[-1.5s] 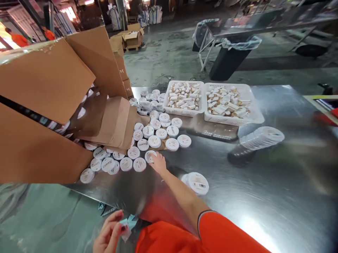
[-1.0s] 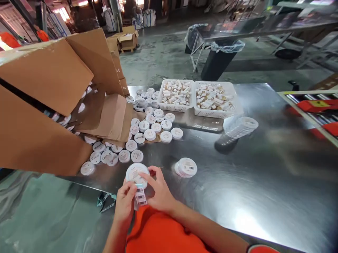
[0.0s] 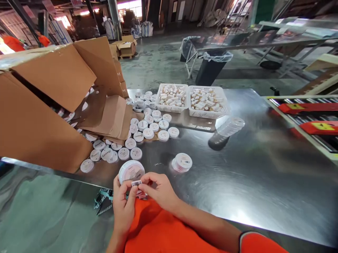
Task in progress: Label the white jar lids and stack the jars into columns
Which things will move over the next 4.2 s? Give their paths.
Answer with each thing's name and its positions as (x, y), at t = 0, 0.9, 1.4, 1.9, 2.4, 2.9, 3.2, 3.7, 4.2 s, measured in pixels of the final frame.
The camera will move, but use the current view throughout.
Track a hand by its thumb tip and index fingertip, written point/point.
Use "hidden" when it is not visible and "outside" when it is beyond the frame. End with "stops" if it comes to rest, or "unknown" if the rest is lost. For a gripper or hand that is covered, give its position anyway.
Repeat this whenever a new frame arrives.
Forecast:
white round jar: (131, 174) (133, 174) (133, 174) (134, 175) (138, 176) (158, 164) (185, 157) (184, 160) (186, 161)
strip of barcode labels: (139, 189) (137, 192) (137, 192) (137, 193) (137, 194) (145, 186) (130, 186) (131, 187) (133, 183)
left hand: (134, 184)/(137, 187) (131, 184)/(132, 196) (131, 185)/(132, 197) (131, 186)/(134, 196) (132, 184)/(134, 193) (140, 181)/(140, 187) (124, 178)/(126, 178) (125, 179)/(126, 177) (128, 176)/(128, 175)
right hand: (138, 185)/(142, 189) (145, 174)/(146, 179) (145, 175)/(145, 180) (144, 174)/(144, 178) (145, 172)/(143, 167) (156, 179)/(157, 153) (182, 164)/(187, 152) (181, 167)/(184, 158) (177, 165)/(199, 160)

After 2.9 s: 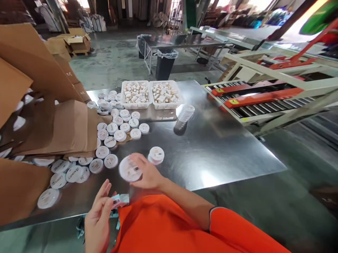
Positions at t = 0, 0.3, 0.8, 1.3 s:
white round jar: (130, 169) (157, 150) (157, 153) (158, 153)
strip of barcode labels: (119, 200) (104, 206) (106, 205) (107, 200)
left hand: (111, 198)/(114, 204) (93, 202)/(98, 198) (95, 202)/(99, 196) (98, 196)/(101, 193)
right hand: (132, 185)/(128, 157) (155, 158)/(157, 145) (155, 161)/(157, 151) (152, 160)/(168, 149)

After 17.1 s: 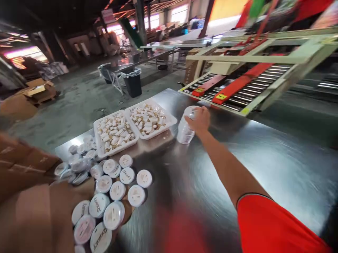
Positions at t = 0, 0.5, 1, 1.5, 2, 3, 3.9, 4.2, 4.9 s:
white round jar: (144, 179) (142, 181) (156, 212) (157, 225) stops
white round jar: (136, 195) (135, 197) (142, 230) (142, 242) stops
right hand: (187, 115)/(197, 108) (142, 192)/(136, 176) (145, 235)/(138, 215) unknown

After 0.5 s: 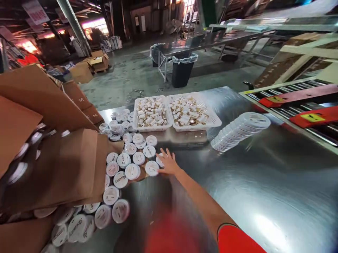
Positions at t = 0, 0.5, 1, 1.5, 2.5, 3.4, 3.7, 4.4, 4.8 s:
white round jar: (162, 160) (166, 187) (165, 194) stops
white round jar: (152, 168) (150, 192) (148, 198) stops
right hand: (159, 168)/(157, 154) (151, 195)/(150, 181) outside outside (175, 188)/(174, 191) (170, 188)/(169, 190) (169, 188)/(169, 190) (171, 191)/(170, 193) outside

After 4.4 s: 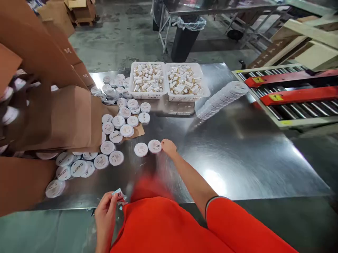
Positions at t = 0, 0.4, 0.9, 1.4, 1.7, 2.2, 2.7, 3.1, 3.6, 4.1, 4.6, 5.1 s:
strip of barcode labels: (119, 196) (119, 199) (122, 200) (121, 197) (120, 195) (122, 199) (122, 198) (123, 199) (122, 201) (117, 204) (104, 212) (116, 204)
white round jar: (155, 146) (155, 146) (155, 146) (155, 146) (155, 146) (155, 146) (155, 146) (155, 146) (161, 148) (168, 149) stops
white round jar: (141, 149) (141, 149) (141, 149) (141, 149) (141, 152) (142, 153) (142, 153) (142, 153) (143, 151) (154, 151) stops
white round jar: (116, 158) (116, 158) (116, 158) (116, 158) (116, 158) (116, 158) (116, 158) (116, 158) (116, 158) (116, 158) (119, 161) (139, 157)
left hand: (117, 193)/(120, 197) (116, 194)/(118, 192) (119, 194)/(120, 201) (118, 192)/(120, 201) (116, 192)/(119, 199) (119, 195)/(122, 201) (120, 195)/(123, 202) (120, 195)/(123, 202) (120, 198)/(122, 204) (115, 200)/(119, 206) (99, 212)/(105, 216) (112, 198)/(116, 203)
right hand: (161, 144)/(160, 146) (116, 194)/(119, 188) (122, 193)/(124, 193) (137, 152)/(139, 140) (142, 161)/(138, 143) (148, 151)/(148, 153) (148, 151)/(147, 153) (146, 152)/(147, 152) (149, 149)/(146, 144) (152, 160)/(148, 150) (121, 174)/(114, 166) (144, 165)/(137, 164)

